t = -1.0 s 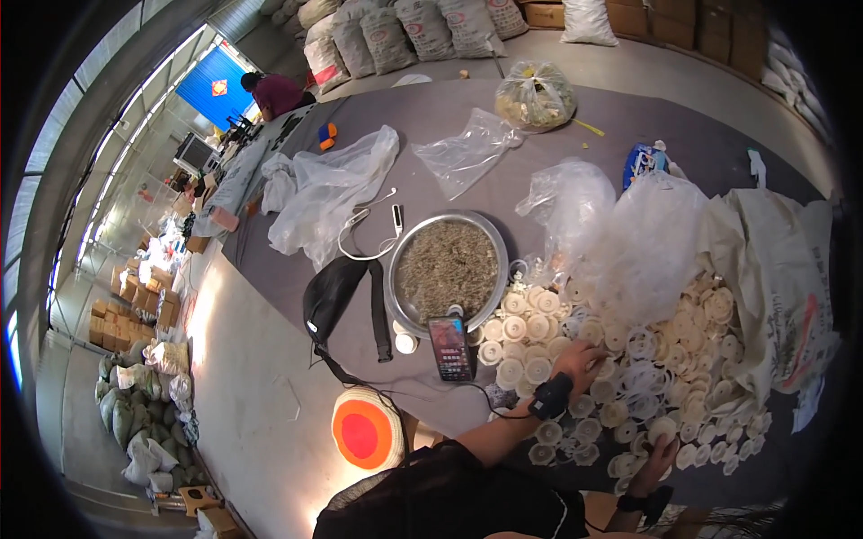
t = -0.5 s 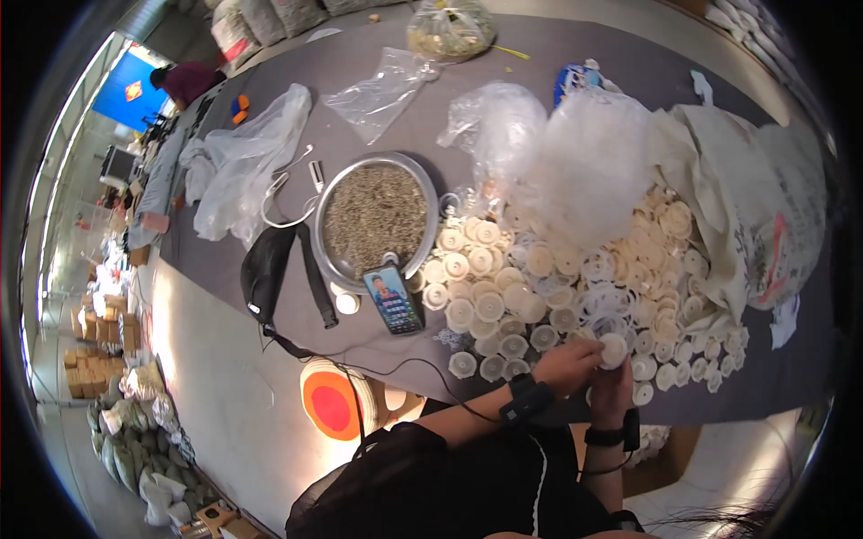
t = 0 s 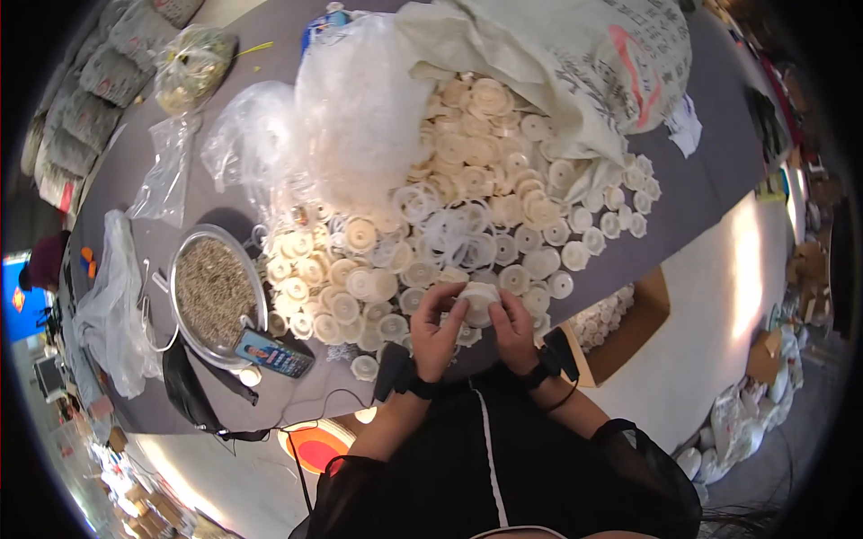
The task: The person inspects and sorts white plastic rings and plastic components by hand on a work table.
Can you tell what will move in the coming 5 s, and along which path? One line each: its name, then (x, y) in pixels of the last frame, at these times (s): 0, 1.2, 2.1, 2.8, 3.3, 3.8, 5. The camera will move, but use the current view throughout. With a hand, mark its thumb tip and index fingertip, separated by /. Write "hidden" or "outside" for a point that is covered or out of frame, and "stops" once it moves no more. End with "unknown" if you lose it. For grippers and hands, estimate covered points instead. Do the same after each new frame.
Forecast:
white round plastic component: (477, 302) (526, 260) hidden hidden hidden hidden hidden
white round plastic component: hidden hidden hidden (475, 267) (464, 318) (485, 328) hidden
thin white plastic ring: hidden hidden hidden (475, 280) (466, 317) hidden hidden
left hand: (465, 302)/(463, 290) (505, 266)/(496, 242) (414, 228)/(412, 217) (457, 275)/(455, 273) (443, 298)/(437, 291) (465, 303)/(470, 300) (447, 276)/(449, 269)
right hand: (493, 305)/(484, 290) (546, 268)/(540, 246) (634, 199)/(636, 195) (499, 269)/(487, 260) (486, 319)/(475, 307) (499, 313)/(490, 315) (588, 187)/(592, 168)

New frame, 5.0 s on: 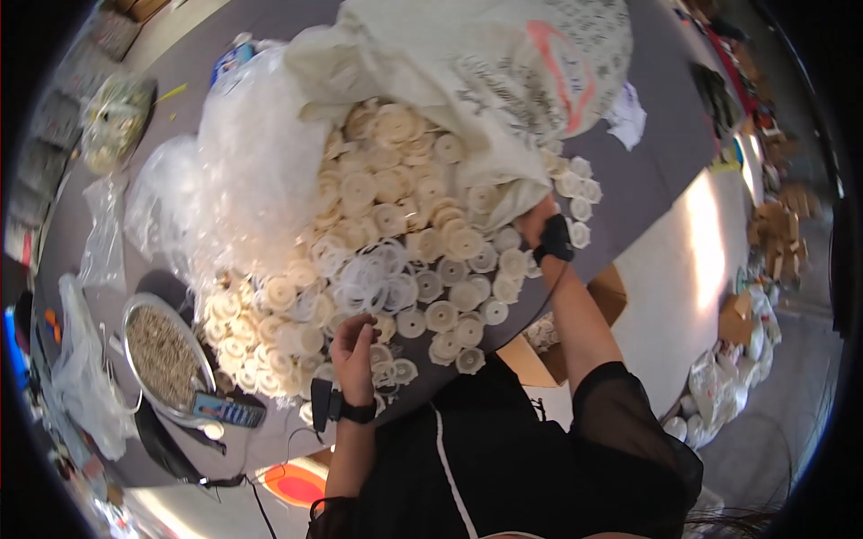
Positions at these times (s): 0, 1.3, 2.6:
white round plastic component: hidden (382, 314) (380, 348)
left hand: (366, 327)/(367, 320) (335, 325)/(330, 316) (378, 376)/(371, 367)
right hand: (512, 204)/(515, 182) (397, 321)/(391, 318) (398, 349)/(387, 343)

